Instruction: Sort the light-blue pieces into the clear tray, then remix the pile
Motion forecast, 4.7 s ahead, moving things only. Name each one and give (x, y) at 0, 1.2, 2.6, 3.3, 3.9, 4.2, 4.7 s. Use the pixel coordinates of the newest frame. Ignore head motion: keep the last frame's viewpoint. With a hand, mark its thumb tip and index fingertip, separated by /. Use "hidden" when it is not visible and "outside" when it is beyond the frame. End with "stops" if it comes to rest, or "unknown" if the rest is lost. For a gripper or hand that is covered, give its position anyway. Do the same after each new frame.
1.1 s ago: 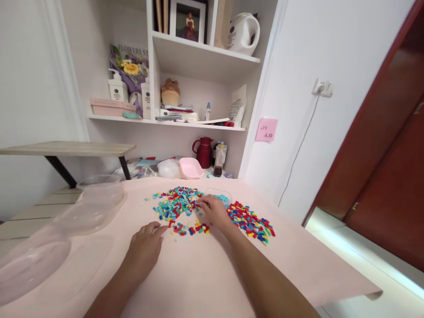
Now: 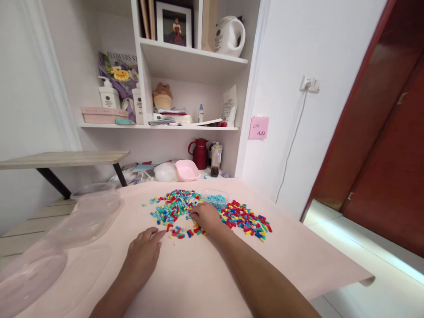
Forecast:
right hand: (194, 214)/(191, 218) (220, 190)/(217, 191) (195, 222)/(189, 223) (193, 232)/(187, 229) (192, 227)/(188, 226) (193, 224)/(189, 224) (219, 191)/(218, 192)

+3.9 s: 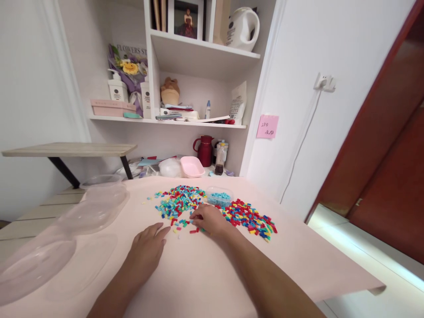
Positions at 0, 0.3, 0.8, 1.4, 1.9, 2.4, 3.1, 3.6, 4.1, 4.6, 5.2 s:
right hand: (195, 222)/(191, 221) (196, 219)/(192, 219) (224, 188)/(222, 189) (188, 216)/(185, 219) (182, 228)/(175, 222) (188, 226)/(179, 225) (186, 226)/(184, 225) (199, 203)/(195, 201) (223, 188)/(218, 185) (199, 212)/(192, 206) (200, 212)/(191, 209)

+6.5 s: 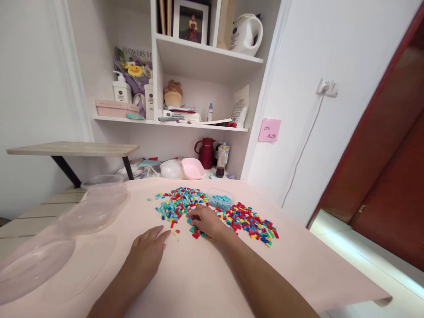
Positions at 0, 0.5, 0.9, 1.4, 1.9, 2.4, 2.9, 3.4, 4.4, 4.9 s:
right hand: (192, 224)/(187, 220) (193, 224)/(191, 221) (199, 209)/(197, 209) (225, 189)/(220, 184) (202, 215)/(197, 216) (176, 229)/(169, 211) (190, 216)/(184, 218) (199, 226)/(199, 227) (198, 216)/(195, 218) (217, 195)/(214, 197)

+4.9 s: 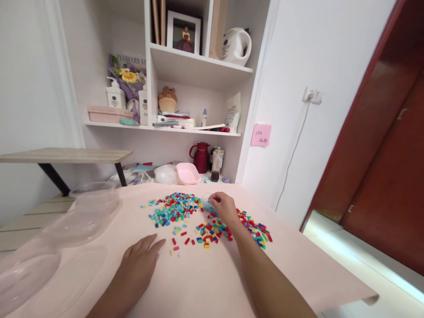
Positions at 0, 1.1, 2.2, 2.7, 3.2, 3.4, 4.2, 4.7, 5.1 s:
right hand: (212, 200)/(209, 203) (214, 194)/(212, 194) (184, 232)/(173, 229) (187, 229)/(180, 228) (186, 229)/(185, 230) (186, 230)/(185, 231) (224, 191)/(222, 194) (219, 193)/(214, 193) (187, 222)/(178, 221)

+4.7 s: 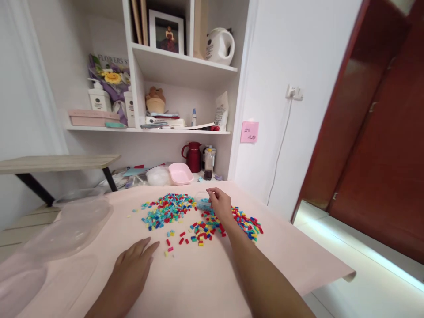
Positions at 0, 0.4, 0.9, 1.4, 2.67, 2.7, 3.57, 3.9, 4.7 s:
right hand: (210, 192)/(206, 192) (180, 223)/(171, 223) (178, 233)/(173, 232) (191, 218)/(191, 218) (214, 196)/(212, 192) (214, 197)/(212, 192) (170, 239)/(165, 236) (172, 239)/(167, 238) (172, 240)/(170, 238)

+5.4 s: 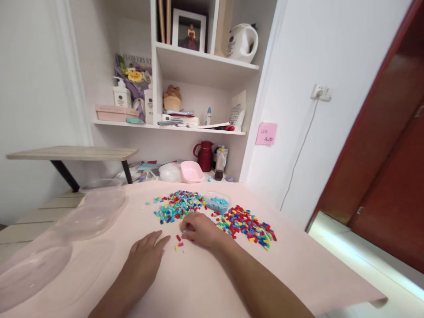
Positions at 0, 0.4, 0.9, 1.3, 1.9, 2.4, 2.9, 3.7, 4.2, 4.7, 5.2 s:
small light-blue piece: (184, 233) (186, 231) (211, 199) hidden hidden hidden hidden hidden hidden hidden hidden
right hand: (185, 237)/(184, 234) (186, 238)/(186, 233) (212, 201)/(211, 200) (226, 191)/(224, 187) (209, 201)/(205, 202) (199, 212)/(196, 215) (199, 214)/(195, 217) (222, 224)/(216, 230) (229, 235)/(229, 270) (226, 237)/(228, 273) (225, 239)/(226, 274)

